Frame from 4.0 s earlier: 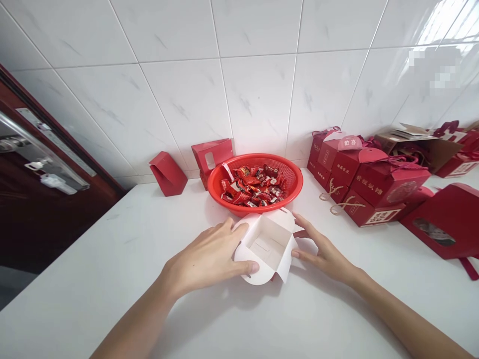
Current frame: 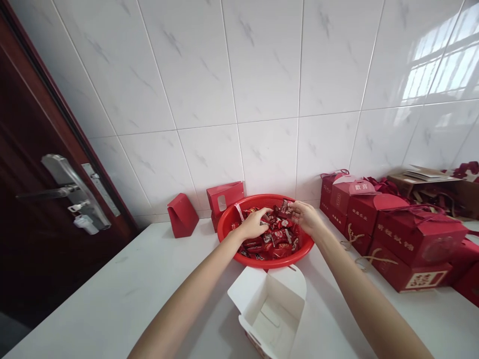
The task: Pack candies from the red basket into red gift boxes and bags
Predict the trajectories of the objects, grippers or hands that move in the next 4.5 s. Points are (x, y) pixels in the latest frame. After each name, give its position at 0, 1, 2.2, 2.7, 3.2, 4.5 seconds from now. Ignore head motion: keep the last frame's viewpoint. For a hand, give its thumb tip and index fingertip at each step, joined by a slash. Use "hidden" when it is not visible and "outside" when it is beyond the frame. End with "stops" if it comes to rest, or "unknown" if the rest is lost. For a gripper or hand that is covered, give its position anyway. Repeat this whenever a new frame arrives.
left hand: (264, 227)/(274, 213) (280, 211)/(278, 199) (283, 244)/(289, 227) (277, 226)/(282, 223) (287, 251)/(292, 228) (268, 236)/(273, 225)

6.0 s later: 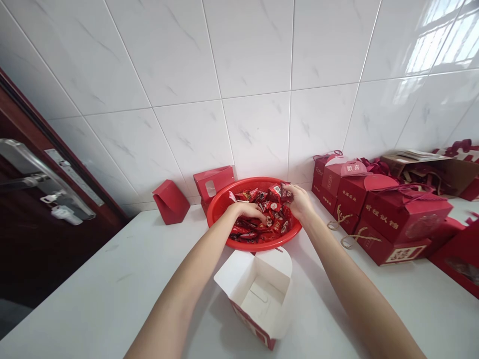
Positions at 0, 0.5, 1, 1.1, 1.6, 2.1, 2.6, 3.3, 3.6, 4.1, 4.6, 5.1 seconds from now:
left hand: (267, 225)/(262, 223) (268, 210)/(264, 219) (261, 224)/(254, 223) (261, 227)/(252, 228) (253, 241)/(270, 235) (254, 246)/(267, 241) (254, 247)/(269, 241) (268, 206)/(265, 204) (265, 202)/(261, 205) (263, 213)/(268, 208) (263, 222)/(260, 217) (263, 207)/(265, 201)

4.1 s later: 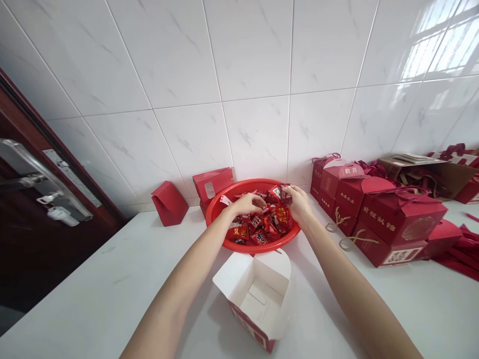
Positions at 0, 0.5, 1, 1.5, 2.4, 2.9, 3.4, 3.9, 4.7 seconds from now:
small red gift box with white interior: (256, 299) (256, 299) (256, 299) (256, 299) (256, 299) (256, 299) (256, 299) (256, 299) (261, 313)
handful of red wrapped candies: (281, 194) (284, 194) (282, 193) (281, 195) (277, 195) (277, 196) (277, 187) (265, 224) (261, 320)
red wrapped candy: hidden hidden hidden (258, 195) (257, 197) (257, 199) (252, 194) (256, 319) hidden
left hand: (262, 214)/(268, 209) (262, 223)/(259, 218) (263, 208)/(264, 202) (269, 197)/(259, 199) (267, 190)/(265, 194) (267, 191)/(266, 194) (267, 197)/(265, 191) (257, 271)/(265, 262) (240, 332)/(254, 275)
right hand: (282, 188)/(287, 190) (284, 187)/(287, 188) (282, 188)/(287, 188) (280, 189)/(285, 188) (274, 195)/(279, 187) (273, 193)/(279, 189) (272, 187)/(276, 178) (261, 235)/(253, 208) (257, 286)/(239, 280)

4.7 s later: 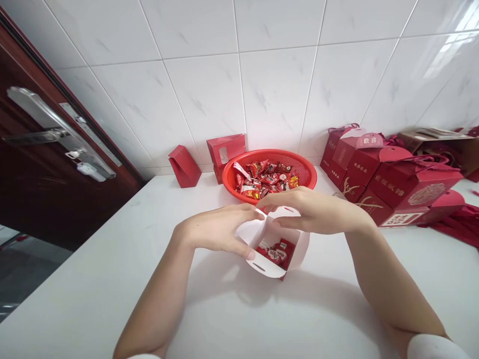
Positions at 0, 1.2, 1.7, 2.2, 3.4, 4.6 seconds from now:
small red gift box with white interior: (274, 247) (275, 252) (271, 252) (272, 255) (353, 251) (418, 236)
left hand: (259, 255)/(268, 222) (258, 284)/(263, 276) (264, 245)/(251, 244) (267, 250)/(267, 240) (282, 237)/(270, 235) (273, 252)/(270, 236)
right hand: (276, 223)/(260, 220) (287, 235)/(292, 218) (288, 237)/(289, 241) unknown

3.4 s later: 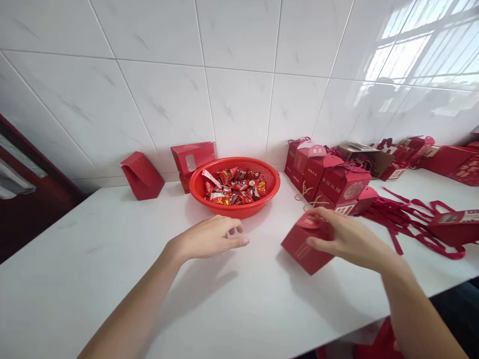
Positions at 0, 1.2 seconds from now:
small red gift box with white interior: (309, 242) (352, 223)
left hand: (249, 239)/(240, 239) (243, 255)/(241, 241)
right hand: (310, 236)/(312, 224) (335, 202)/(353, 203)

